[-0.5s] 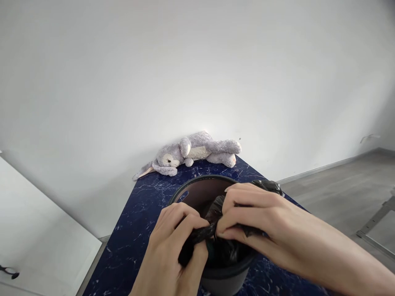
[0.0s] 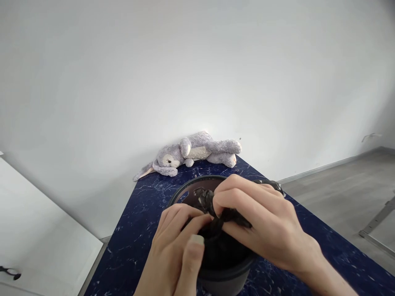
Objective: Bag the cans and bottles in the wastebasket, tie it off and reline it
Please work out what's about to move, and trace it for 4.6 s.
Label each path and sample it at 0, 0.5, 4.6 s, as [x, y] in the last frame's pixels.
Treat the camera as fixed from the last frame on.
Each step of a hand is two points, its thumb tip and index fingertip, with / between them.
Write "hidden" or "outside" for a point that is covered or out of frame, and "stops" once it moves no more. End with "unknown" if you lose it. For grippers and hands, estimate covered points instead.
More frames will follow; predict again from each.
mauve plastic wastebasket: [216, 238] [216, 238] [184, 217]
black bag of cans and bottles: [216, 236] [202, 237] [295, 220]
left hand: [202, 234]/[212, 219] [196, 209]/[195, 218] [151, 201]/[157, 179]
right hand: [224, 204]/[217, 217] [216, 224]/[203, 225] [270, 198]/[266, 188]

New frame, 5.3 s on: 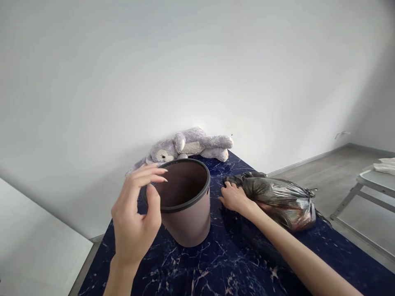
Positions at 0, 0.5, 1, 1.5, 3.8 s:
empty black bin liner: [241, 182] [241, 182] [234, 178] [261, 193] [258, 207]
left hand: [157, 190]/[167, 184] [261, 262]/[276, 288] [251, 248]/[263, 258] [250, 244]/[258, 251] [243, 224]/[229, 207]
right hand: [220, 198]/[222, 194] [209, 192]/[208, 185] [213, 193]/[209, 189] [218, 178]/[213, 176] [255, 137]/[250, 128]

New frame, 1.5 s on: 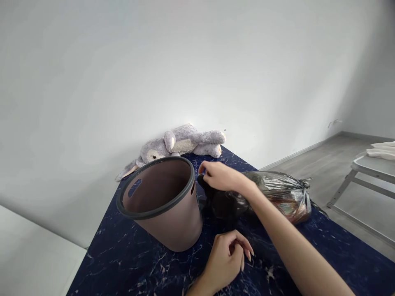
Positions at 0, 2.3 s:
empty black bin liner: [221, 200] [244, 206]
left hand: [242, 246]/[251, 253] [220, 233]/[203, 214]
right hand: [205, 176]/[201, 175] [232, 127]/[229, 118]

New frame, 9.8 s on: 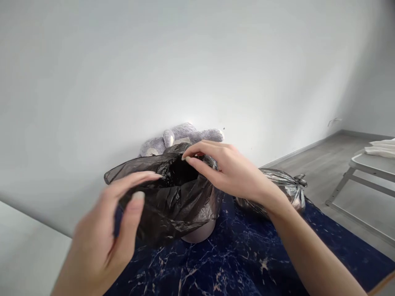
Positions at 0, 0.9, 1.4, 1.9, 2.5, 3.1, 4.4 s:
mauve plastic wastebasket: [193, 207] [189, 205] [188, 199] [187, 194] [225, 158] [230, 156] [230, 156]
empty black bin liner: [170, 196] [182, 188] [178, 188] [176, 175] [224, 141] [231, 140] [231, 140]
left hand: [139, 195]/[145, 171] [156, 179]/[164, 180] unknown

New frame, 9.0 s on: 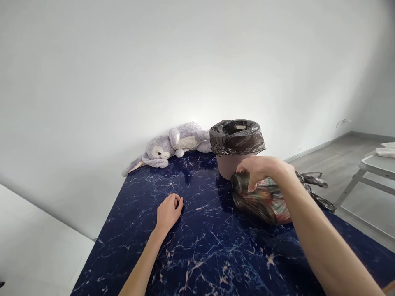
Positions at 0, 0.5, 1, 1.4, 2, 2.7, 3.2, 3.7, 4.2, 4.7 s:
black bag of cans and bottles: [267, 198] [214, 212] [204, 202] [187, 194] [187, 191] [190, 194] [186, 189] [185, 186] [187, 186] [187, 190]
left hand: [181, 199]/[179, 205] [174, 192]/[174, 199] [172, 191]/[173, 198] [163, 190]/[163, 189] [182, 195]/[183, 194] [181, 199]/[181, 194] [169, 192]/[174, 194] [169, 192]/[168, 187] [172, 197]/[178, 195] [174, 193]/[166, 180]
right hand: [252, 190]/[235, 173] [194, 183]/[191, 173] [220, 203]/[218, 182] [199, 179]/[200, 171] [205, 195]/[208, 200] [198, 196]/[190, 190] [193, 195]/[193, 192] [201, 181]/[197, 177] [193, 210]/[196, 209] [214, 190]/[216, 194]

